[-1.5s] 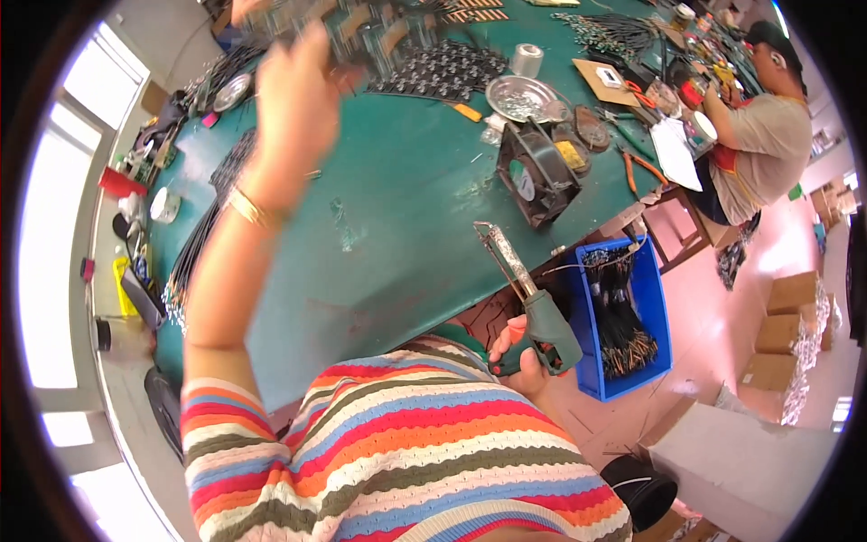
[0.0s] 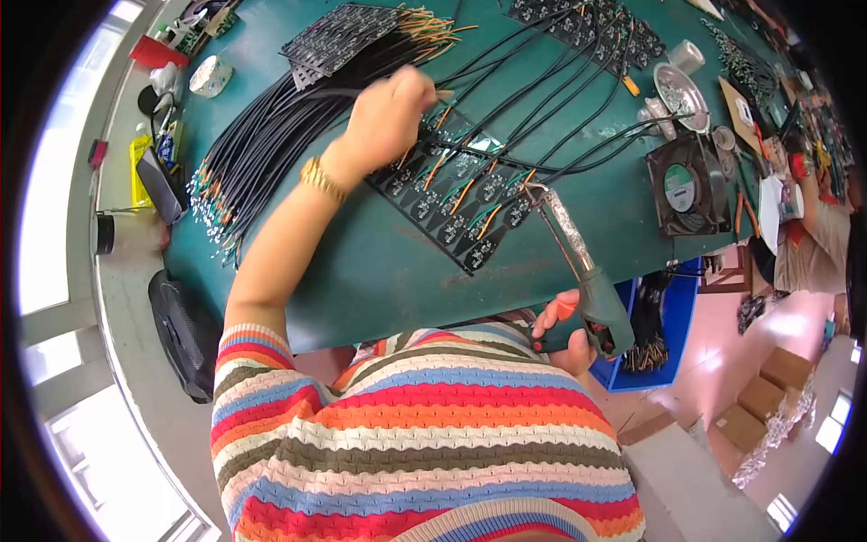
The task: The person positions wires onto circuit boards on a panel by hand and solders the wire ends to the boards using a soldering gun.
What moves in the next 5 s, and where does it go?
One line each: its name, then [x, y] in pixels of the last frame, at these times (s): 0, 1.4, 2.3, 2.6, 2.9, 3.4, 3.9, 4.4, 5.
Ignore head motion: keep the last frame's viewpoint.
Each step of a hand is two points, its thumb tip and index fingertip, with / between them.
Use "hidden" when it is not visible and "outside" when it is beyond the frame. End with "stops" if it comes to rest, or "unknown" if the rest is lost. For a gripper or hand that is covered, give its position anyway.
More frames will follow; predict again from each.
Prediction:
green soldering gun: [593, 282] [576, 320] [608, 319] [587, 310] [567, 306] [549, 304] [548, 304] [572, 300] [575, 283]
black cable with orange and green leads: [332, 92] [333, 208] [331, 214] [332, 211] [319, 215] [318, 216] [316, 219] [310, 216] [330, 245]
left hand: [427, 107]/[434, 100] [474, 258]/[471, 262] [479, 260]/[474, 263] [479, 261]/[473, 264] [451, 256]/[443, 259] [448, 256]/[442, 259] [448, 256]/[441, 256] [436, 241]/[430, 242] [287, 179]/[296, 165]
right hand: [580, 337]/[562, 293] [576, 377]/[557, 338] [574, 342]/[565, 328] [578, 364]/[567, 321] [562, 349]/[545, 337] [543, 356]/[540, 349] [549, 362]/[537, 324] [560, 348]/[551, 310] [568, 344]/[554, 296]

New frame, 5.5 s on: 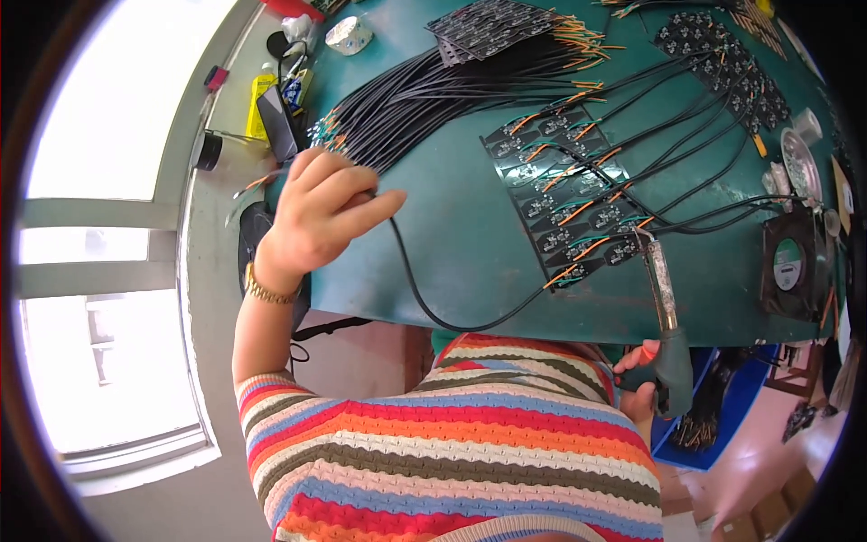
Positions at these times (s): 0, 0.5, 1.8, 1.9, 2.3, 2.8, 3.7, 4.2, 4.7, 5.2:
green soldering gun: [672, 337] [663, 334] [722, 353] [725, 339] [715, 340] [659, 332] [635, 341] [633, 340] [652, 346] [630, 323]
black cable with orange and green leads: [410, 278] [407, 256] stops
black cable with orange and green leads: hidden hidden hidden hidden [401, 218] [440, 234] [449, 226] stops
black cable with orange and green leads: hidden hidden hidden hidden [411, 200] [446, 191] stops
black cable with orange and green leads: hidden hidden hidden hidden [409, 194] [445, 185] stops
left hand: [369, 208]/[388, 202] [483, 105]/[526, 77] unknown
right hand: [647, 391]/[646, 337] [638, 389]/[639, 337] [682, 391]/[676, 337] [701, 387]/[696, 335] [693, 393]/[682, 341] [633, 385]/[635, 338] [621, 394]/[614, 356] [610, 387]/[605, 378] [613, 395]/[614, 370] [609, 385]/[613, 338]

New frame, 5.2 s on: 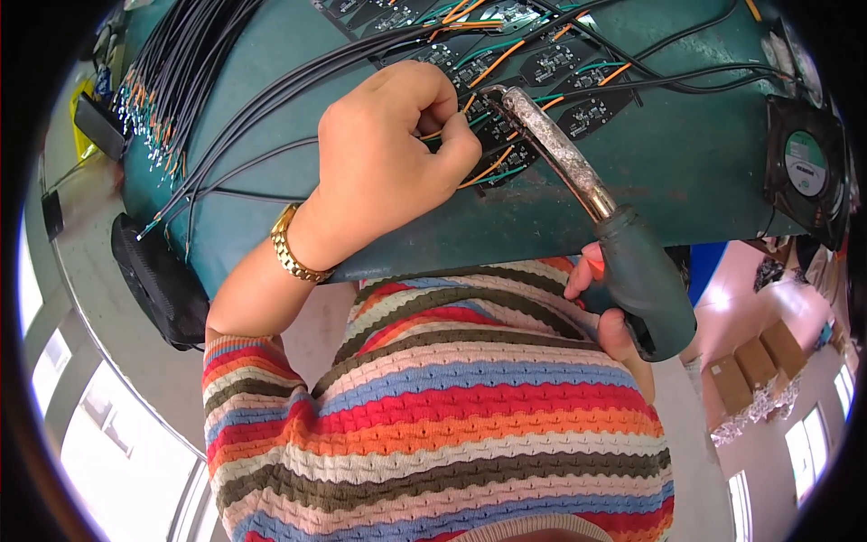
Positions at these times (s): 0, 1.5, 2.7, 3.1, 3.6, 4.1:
green soldering gun: [615, 225] [647, 230] [669, 245] [666, 273] [651, 260] [654, 261]
black cable with orange and green leads: [284, 148] [279, 142] [312, 132] [317, 129] stops
left hand: [451, 119]/[439, 117] [450, 117]/[436, 115] [534, 120]/[526, 117] [531, 126]/[528, 121] stops
right hand: [599, 328]/[589, 242] [611, 317]/[605, 231] [629, 298]/[648, 247] [637, 332]/[622, 280] [627, 325]/[607, 305] [639, 326]/[609, 299]

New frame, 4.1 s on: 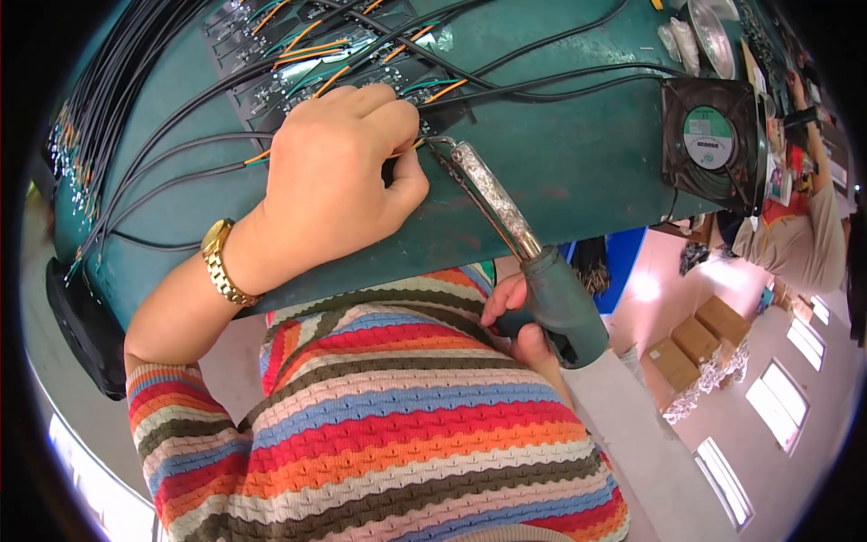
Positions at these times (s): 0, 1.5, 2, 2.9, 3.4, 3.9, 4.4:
green soldering gun: [540, 263] [534, 245] [532, 249] [569, 253] [584, 249] [603, 247] [596, 234]
black cable with orange and green leads: [198, 175] [198, 175] [196, 173] [193, 176] [180, 201] stops
black cable with orange and green leads: [183, 114] [183, 114] [183, 114] [183, 114] [183, 114] [132, 155] [157, 135]
black cable with orange and green leads: [179, 110] [179, 110] [179, 110] [179, 110] [179, 110] [132, 147] [154, 126]
left hand: [396, 148]/[386, 147] [382, 138]/[384, 129] [388, 144]/[387, 134] [383, 137]/[383, 130] [398, 110]/[393, 99] [347, 5]/[312, 9] outside
right hand: [529, 330]/[501, 307] [518, 318]/[499, 291] [511, 320]/[499, 296] [531, 333]/[527, 258] [561, 322]/[544, 253] [571, 322]/[562, 248] [569, 313]/[552, 239]

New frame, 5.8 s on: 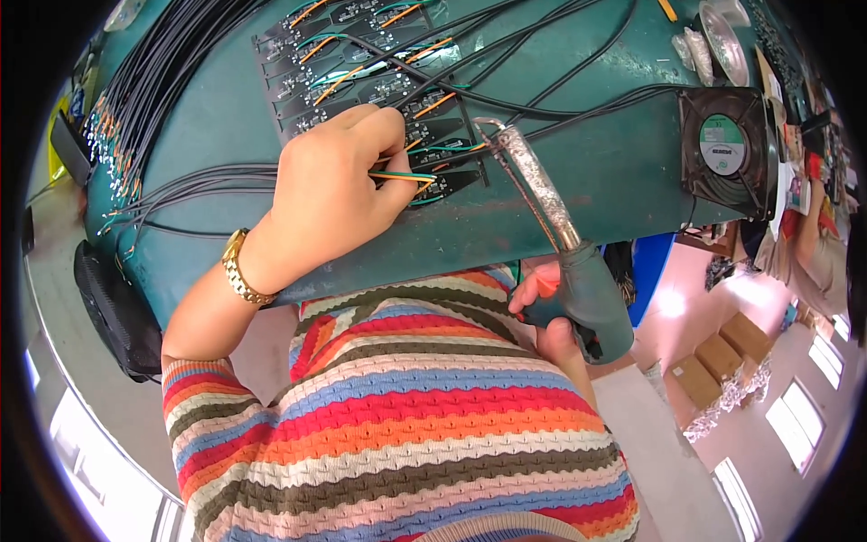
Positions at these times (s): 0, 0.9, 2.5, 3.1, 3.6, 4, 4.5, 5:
green soldering gun: [577, 256] [550, 241] [544, 233] [542, 237] [575, 236] [592, 231] [488, 209] [470, 214]
black circuit board panel: [373, 88] [373, 88] [373, 88] [373, 88] [373, 88] [371, 107] [360, 101] [357, 107]
black cable with orange and green leads: [261, 169] [258, 169] [258, 170] [260, 168] [251, 170] [185, 185] stops
black cable with orange and green leads: [261, 176] [258, 175] [258, 176] [260, 175] [252, 177] [171, 187] [187, 177] [198, 172]
left hand: [396, 166]/[385, 156] [401, 160]/[385, 155] [391, 144]/[385, 140] [390, 143]/[385, 136] [394, 139]/[386, 135] [296, 117]/[279, 102] [307, 143]/[305, 135] [302, 136]/[292, 133]
right hand: [542, 320]/[538, 264] [522, 322]/[526, 289] [530, 309]/[508, 281] [525, 305]/[513, 290] [553, 319]/[532, 248] [575, 331]/[539, 246] [474, 320]/[453, 238] [458, 334]/[454, 249]

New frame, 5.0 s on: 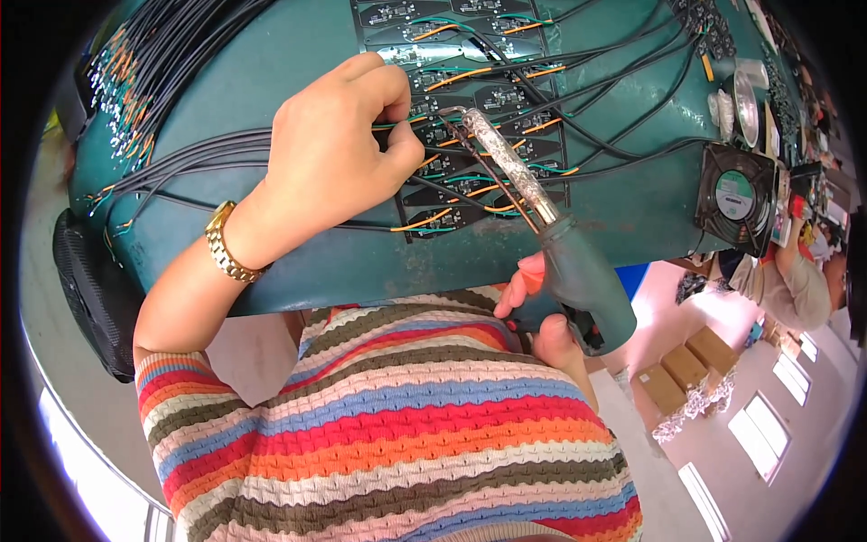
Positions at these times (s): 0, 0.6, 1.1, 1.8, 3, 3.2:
green soldering gun: [555, 230] [552, 210] [539, 205] [573, 233] [573, 242] [576, 234]
right hand: [555, 339]/[521, 258] [523, 302]/[514, 264] [518, 317]/[517, 268] [561, 342]/[535, 258] [556, 351]/[529, 266] [570, 354]/[537, 255]

